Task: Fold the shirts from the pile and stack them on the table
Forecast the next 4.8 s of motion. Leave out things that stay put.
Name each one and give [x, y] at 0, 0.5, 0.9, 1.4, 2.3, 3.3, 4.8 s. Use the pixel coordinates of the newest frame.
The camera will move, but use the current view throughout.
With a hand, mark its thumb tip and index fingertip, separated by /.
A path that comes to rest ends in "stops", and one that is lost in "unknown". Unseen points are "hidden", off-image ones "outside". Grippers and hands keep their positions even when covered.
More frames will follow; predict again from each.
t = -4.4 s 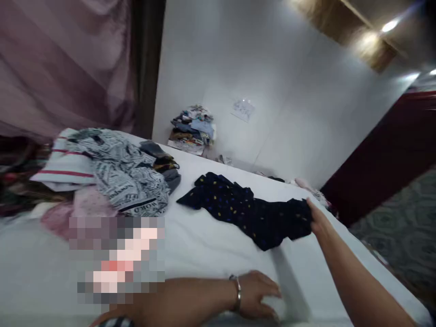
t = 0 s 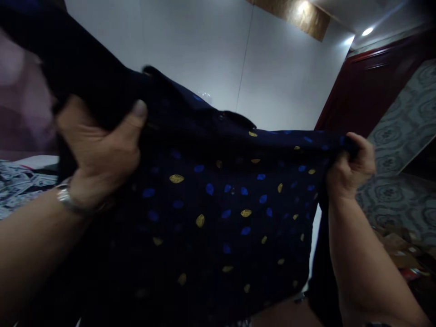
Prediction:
navy shirt with yellow and blue leaf print: [211, 213] [220, 220] [217, 215] [218, 214] [219, 212] hidden [201, 199]
right hand: [346, 151]/[347, 134] [258, 192]/[256, 187] [265, 228]/[264, 222] [291, 232]/[286, 222] [265, 220]/[263, 212] unknown

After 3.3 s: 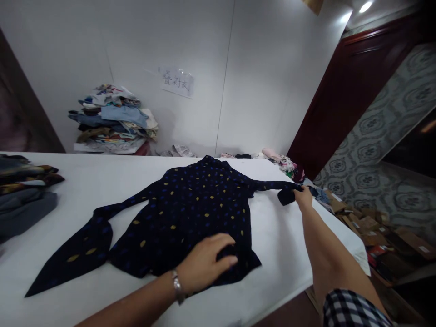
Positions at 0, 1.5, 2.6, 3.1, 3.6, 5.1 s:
navy shirt with yellow and blue leaf print: hidden [180, 199] [151, 209] [151, 226] [194, 222] [201, 234]

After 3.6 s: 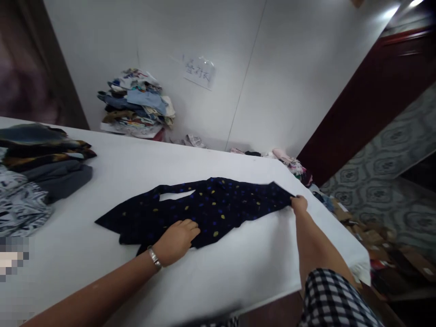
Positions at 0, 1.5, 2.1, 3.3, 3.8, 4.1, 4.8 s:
navy shirt with yellow and blue leaf print: [208, 209] [221, 220] [229, 217] [207, 184] [205, 194] [204, 196] [204, 222]
left hand: [190, 241]/[204, 236] [231, 199]/[233, 189] [209, 246]/[206, 246] [179, 137]/[174, 134] [165, 237]/[172, 228] [153, 225]/[161, 224] [143, 267]/[140, 258]

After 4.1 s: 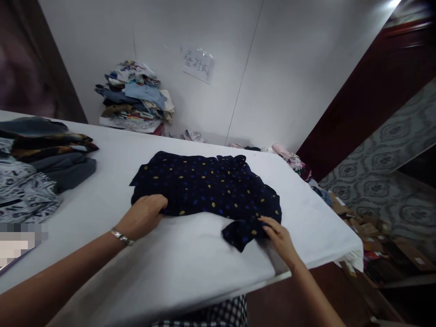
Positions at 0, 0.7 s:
navy shirt with yellow and blue leaf print: [204, 187] [205, 211]
left hand: [156, 213]/[164, 213] [148, 251]/[145, 244]
right hand: [266, 226]/[261, 222] [280, 237]/[270, 233]

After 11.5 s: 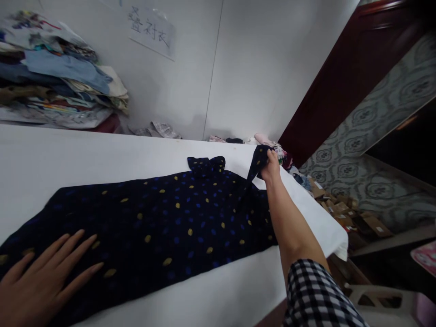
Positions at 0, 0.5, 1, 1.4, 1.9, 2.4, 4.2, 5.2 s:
navy shirt with yellow and blue leaf print: [167, 232] [159, 233] [132, 245] [140, 239] [154, 230] [163, 234] [168, 229] [167, 231]
right hand: [267, 150]/[266, 150] [187, 279]/[168, 265] unknown

